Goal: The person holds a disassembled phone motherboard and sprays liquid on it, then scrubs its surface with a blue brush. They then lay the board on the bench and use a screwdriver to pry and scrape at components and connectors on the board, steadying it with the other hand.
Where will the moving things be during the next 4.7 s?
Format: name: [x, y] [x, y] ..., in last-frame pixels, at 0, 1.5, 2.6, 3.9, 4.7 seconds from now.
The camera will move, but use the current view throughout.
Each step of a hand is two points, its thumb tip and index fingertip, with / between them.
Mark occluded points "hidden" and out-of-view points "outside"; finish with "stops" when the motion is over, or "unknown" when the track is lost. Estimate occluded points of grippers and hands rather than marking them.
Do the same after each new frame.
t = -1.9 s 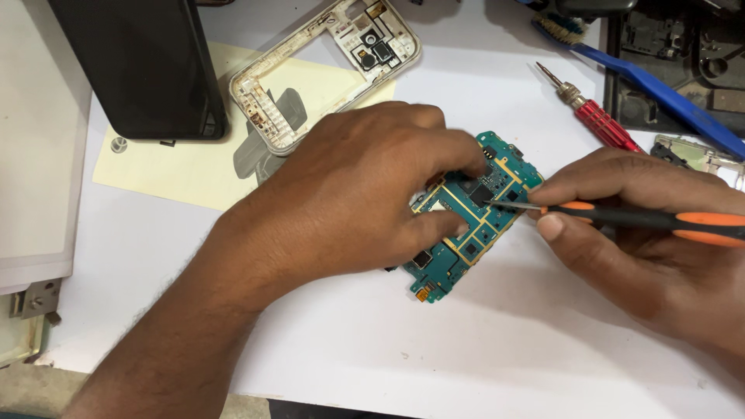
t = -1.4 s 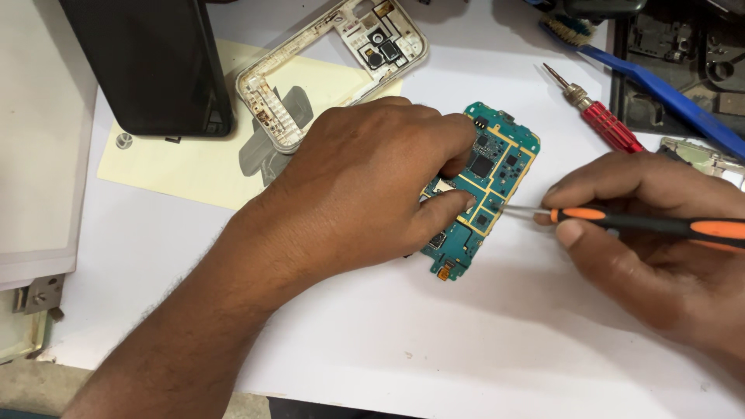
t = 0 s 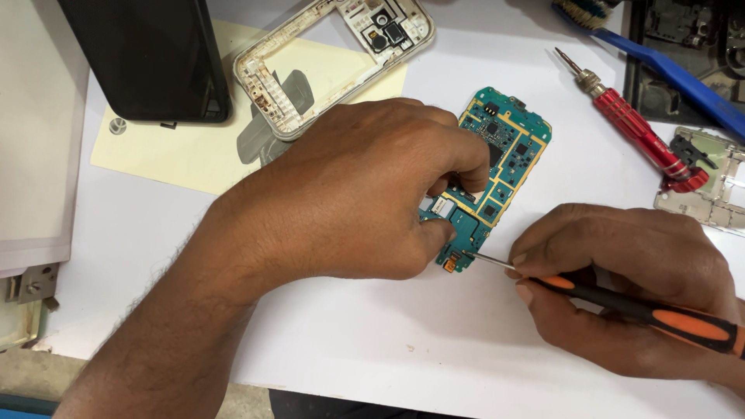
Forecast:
orange and black screwdriver: [617, 303] [614, 313] [617, 275] stops
left hand: [430, 234]/[455, 199] [428, 231]/[454, 199] [432, 231]/[472, 168] [428, 231]/[475, 161] [427, 231]/[477, 161]
right hand: [528, 296]/[534, 272] [528, 301]/[535, 277] [538, 268]/[537, 245] [536, 260]/[534, 242] [530, 257]/[527, 239]

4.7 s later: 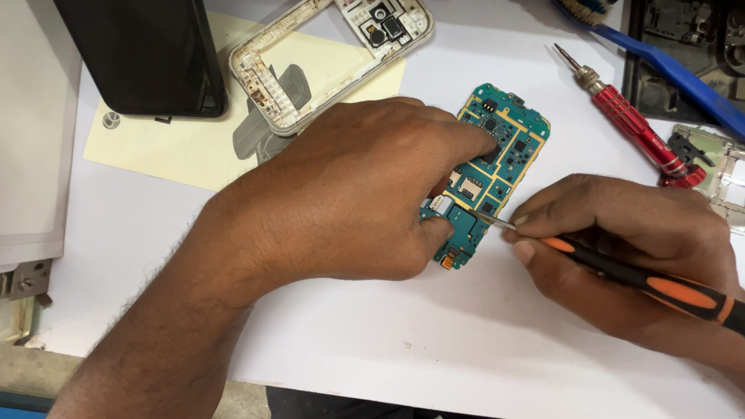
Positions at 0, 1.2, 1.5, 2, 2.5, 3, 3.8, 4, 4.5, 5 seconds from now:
orange and black screwdriver: [615, 270] [628, 254] [622, 257] [626, 257] [626, 257] [628, 254] [632, 255] [631, 254] [629, 254] [625, 252]
left hand: [425, 228]/[475, 158] [438, 209]/[469, 145] [432, 218]/[472, 137] [441, 228]/[467, 154] [443, 227]/[469, 157] [443, 228]/[469, 159] [442, 225]/[468, 157] [440, 223]/[464, 165] stops
right hand: [528, 254]/[526, 236] [545, 246]/[536, 227] [550, 253]/[536, 237] stops

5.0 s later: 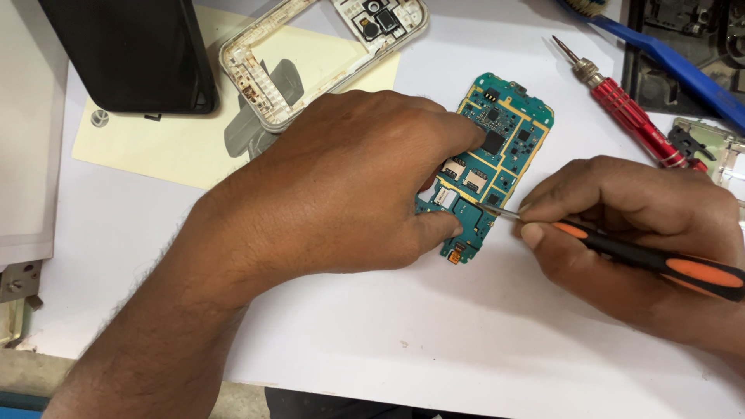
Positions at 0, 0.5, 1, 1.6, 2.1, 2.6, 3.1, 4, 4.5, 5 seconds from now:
orange and black screwdriver: [625, 250] [625, 250] [628, 251] [628, 249] [642, 250] [647, 245] [653, 240] [654, 231] stops
left hand: [435, 220]/[459, 161] [437, 221]/[457, 164] [439, 219]/[463, 162] [435, 219]/[462, 155] [437, 219]/[466, 153] [432, 219]/[462, 155] [432, 217]/[468, 146] stops
right hand: [548, 246]/[537, 237] [545, 242]/[535, 232] [545, 245]/[540, 230] [549, 242]/[540, 233] [562, 248]/[554, 239] [568, 241]/[564, 230] [570, 233]/[567, 221] [578, 218]/[575, 212] [572, 215]/[575, 204] [563, 212]/[568, 200]

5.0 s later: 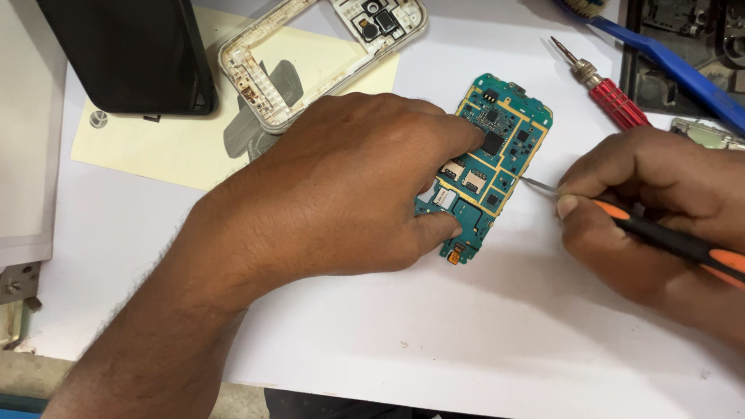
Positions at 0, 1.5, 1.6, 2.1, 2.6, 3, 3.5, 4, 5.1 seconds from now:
green phone motherboard: [481, 169] [475, 177] [475, 178] [459, 201] [459, 201] [460, 202] [460, 202] [457, 198] [464, 171]
orange and black screwdriver: [652, 233] [658, 220] [655, 222] [652, 231] [648, 242] [652, 234] [649, 242] [660, 212] [669, 202]
left hand: [433, 217]/[465, 149] [423, 230]/[419, 216] [426, 231]/[420, 227] [412, 254]/[418, 232] [416, 258]/[422, 232] [413, 259]/[422, 231] [415, 257]/[420, 239] [470, 211]/[436, 152] [455, 215]/[519, 79]
right hand: [562, 213]/[567, 201] [576, 199]/[578, 186] [577, 201]/[581, 187] [572, 211]/[576, 200] [560, 219]/[566, 205] [578, 226]/[575, 210] [566, 226]/[566, 212] [579, 188]/[581, 183] [581, 170]/[577, 158]

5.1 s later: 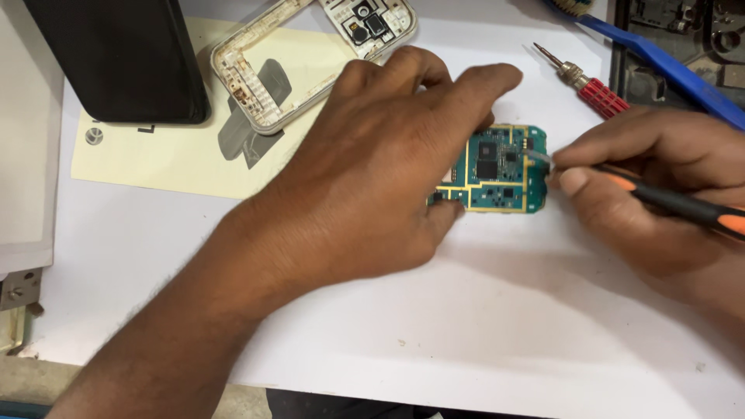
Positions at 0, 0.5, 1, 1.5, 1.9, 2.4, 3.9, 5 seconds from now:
orange and black screwdriver: [656, 197] [654, 198] [644, 199] [641, 233] [645, 234] [646, 233] [651, 209] [649, 209]
left hand: [449, 213]/[507, 79] [449, 201]/[533, 108] [435, 183]/[502, 93] [467, 199]/[512, 90] [469, 201]/[513, 91] [469, 202]/[511, 94] stops
right hand: [571, 167]/[567, 155] [584, 177]/[592, 164] [563, 191]/[567, 175] [567, 236]/[566, 230] [571, 241]/[566, 232] [564, 235]/[565, 229] [576, 211]/[569, 204] [554, 199]/[563, 206]

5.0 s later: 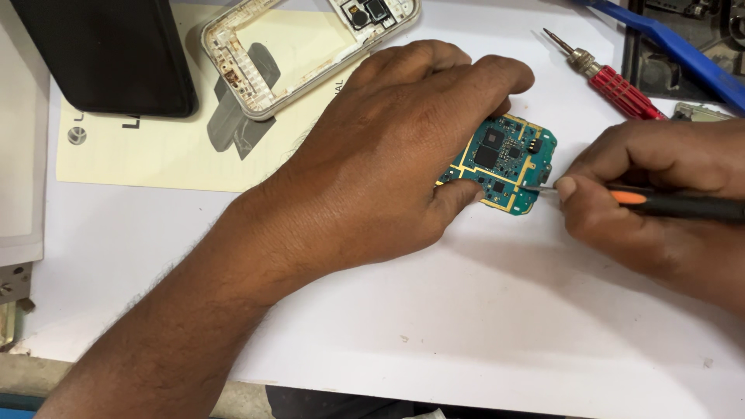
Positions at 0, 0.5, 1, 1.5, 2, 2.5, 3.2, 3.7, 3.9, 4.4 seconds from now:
orange and black screwdriver: [656, 203] [666, 191] [665, 195] [665, 203] [664, 203] [667, 196] [663, 206] [658, 219] stops
right hand: [559, 192]/[568, 199] [571, 176]/[578, 179] [564, 179]/[573, 173] [569, 191]/[578, 181] [565, 198]/[567, 188] [569, 174]/[577, 169] [561, 189]/[566, 184] [562, 220]/[568, 207] [559, 216]/[560, 206] [552, 206]/[552, 195]

